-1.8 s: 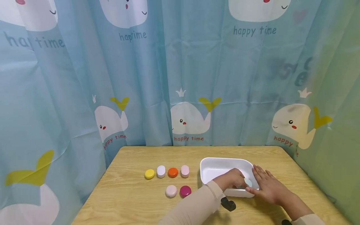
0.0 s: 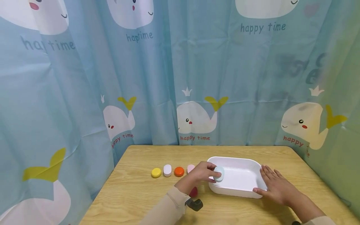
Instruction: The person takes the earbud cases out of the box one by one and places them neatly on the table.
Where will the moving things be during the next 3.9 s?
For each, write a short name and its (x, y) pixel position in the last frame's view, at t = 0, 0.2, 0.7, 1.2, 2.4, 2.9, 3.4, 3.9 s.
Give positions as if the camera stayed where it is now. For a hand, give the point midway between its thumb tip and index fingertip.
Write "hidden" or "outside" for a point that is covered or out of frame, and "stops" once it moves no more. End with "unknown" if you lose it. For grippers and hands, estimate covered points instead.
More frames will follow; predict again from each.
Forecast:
light blue earbud case: (219, 174) (214, 173) (206, 173) (197, 173) (169, 181) (165, 185) stops
left hand: (221, 174) (215, 173) (208, 173) (198, 174) (170, 180) (167, 184) (166, 185) (164, 186)

